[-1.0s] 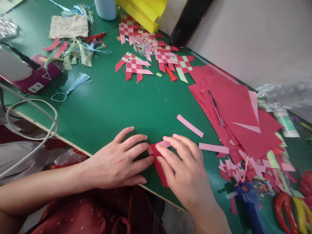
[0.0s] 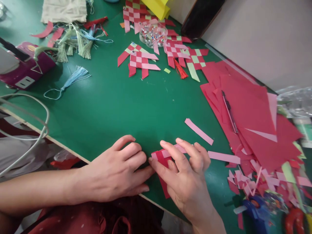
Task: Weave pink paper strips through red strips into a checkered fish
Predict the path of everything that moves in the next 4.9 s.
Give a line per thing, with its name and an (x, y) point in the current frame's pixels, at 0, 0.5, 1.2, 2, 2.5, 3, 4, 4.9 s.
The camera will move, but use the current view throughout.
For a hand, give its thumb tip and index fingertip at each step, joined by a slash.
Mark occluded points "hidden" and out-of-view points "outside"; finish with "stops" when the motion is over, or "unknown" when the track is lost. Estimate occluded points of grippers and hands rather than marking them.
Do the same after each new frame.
red paper strips: (163, 174) (166, 175) (169, 176) (167, 180) (168, 182) (169, 185) (166, 179) (167, 185)
folded pink paper strip: (169, 152) (172, 152) (171, 152) (179, 149) stops
folded pink paper strip: (224, 157) (224, 157) (224, 157) (224, 157) (221, 160) (225, 164) (213, 195) (213, 195)
left hand: (148, 186)/(150, 168) (149, 185)/(156, 167) (149, 185)/(156, 169) (148, 188)/(163, 163) (153, 192)/(163, 165) (155, 171)/(169, 157) (159, 156)/(165, 160) (168, 160)/(162, 157)
right hand: (162, 163)/(150, 159) (178, 158)/(170, 153) (176, 153)/(172, 148) (168, 153)/(163, 147) (231, 166)/(223, 150) (229, 167)/(222, 161) (168, 200)/(165, 189) (173, 207)/(176, 203)

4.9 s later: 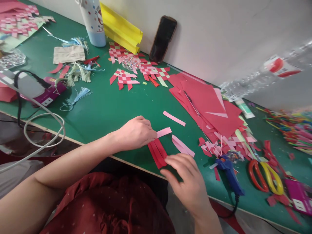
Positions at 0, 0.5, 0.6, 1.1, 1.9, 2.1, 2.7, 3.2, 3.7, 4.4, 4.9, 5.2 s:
red paper strips: (158, 153) (157, 145) (160, 148) (161, 146) (161, 142) (161, 143) (161, 141) (160, 150) (159, 151) (158, 152) (159, 151) (160, 149)
folded pink paper strip: (183, 146) (183, 146) (183, 146) (182, 146) (182, 147) (180, 145) (179, 149) (155, 155) (153, 155) (156, 168) (158, 170) (156, 163)
left hand: (155, 137)/(152, 139) (151, 142)/(153, 141) (150, 146)/(152, 141) (153, 137)/(150, 140) (152, 135)/(152, 138) (152, 134)/(150, 136) (151, 134)/(150, 136) (150, 137)/(155, 139) (151, 141)/(155, 140) (154, 143)/(156, 138) stops
right hand: (164, 167)/(164, 160) (165, 156)/(161, 153) (168, 149)/(165, 147) (169, 134)/(167, 133) (184, 151)/(185, 142) (183, 150)/(184, 141) (193, 153)/(187, 146) (170, 152)/(159, 150) (173, 162)/(165, 160) (170, 175)/(161, 172) (172, 172)/(162, 173) (169, 167)/(160, 167)

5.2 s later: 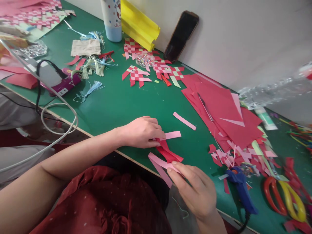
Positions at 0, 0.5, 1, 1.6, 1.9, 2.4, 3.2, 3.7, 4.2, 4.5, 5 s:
folded pink paper strip: (161, 165) (162, 165) (162, 166) (171, 173) (165, 167) (164, 154) (165, 155) (163, 156) (159, 159) (159, 159) (165, 155)
right hand: (175, 171)/(166, 170) (175, 171)/(167, 169) (176, 173)/(168, 171) (182, 177)/(178, 175) (177, 167)/(172, 165) (175, 155)/(169, 154) (187, 161)/(190, 152) (170, 177)/(170, 166) (167, 180)/(164, 177) (167, 180)/(163, 176) (182, 165)/(179, 162)

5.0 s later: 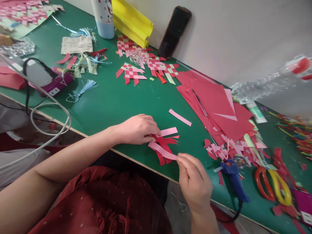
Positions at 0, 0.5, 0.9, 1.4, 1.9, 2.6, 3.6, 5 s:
folded pink paper strip: (162, 151) (162, 147) (160, 146) (161, 143) (164, 140) (169, 139) stops
left hand: (156, 138)/(160, 137) (157, 138)/(160, 139) (157, 138)/(159, 138) (153, 132)/(161, 138) (152, 133)/(161, 137) (155, 143)/(162, 136) (155, 140)/(162, 135) (154, 135)/(154, 136)
right hand: (179, 161)/(176, 157) (181, 152)/(175, 150) (170, 160)/(165, 153) (156, 156)/(156, 145) (154, 145)/(159, 142) (168, 154)/(172, 147) (167, 149)/(168, 140) (165, 154)/(164, 147)

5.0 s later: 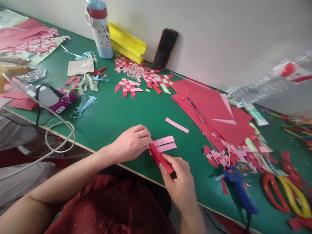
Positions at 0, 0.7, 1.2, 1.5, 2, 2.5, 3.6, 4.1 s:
left hand: (150, 144)/(151, 145) (142, 167)/(151, 153) (142, 165)/(153, 152) (142, 165)/(153, 152) (143, 165)/(153, 152) (143, 165)/(153, 152) (143, 165)/(152, 151) (142, 165)/(154, 155)
right hand: (162, 163)/(161, 156) (178, 157)/(175, 147) (168, 159)/(166, 147) (170, 162)/(170, 150) (170, 154)/(169, 143) (172, 164)/(162, 155) (157, 161)/(160, 159) (165, 153)/(165, 149)

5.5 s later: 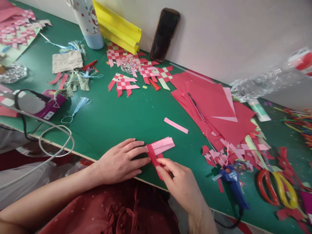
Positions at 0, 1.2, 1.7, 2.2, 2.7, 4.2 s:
red paper strips: (155, 159) (156, 158) (158, 161) (157, 161) (157, 161) (162, 164)
left hand: (141, 170)/(152, 160) (141, 170)/(153, 157) (141, 169)/(151, 156) (141, 168)/(151, 157) (142, 169)/(151, 157) (155, 156)/(155, 153)
right hand: (159, 165)/(156, 163) (162, 158)/(158, 152) (164, 159)/(161, 153) (163, 152)/(159, 145) (162, 163)/(163, 157) (169, 162)/(167, 156)

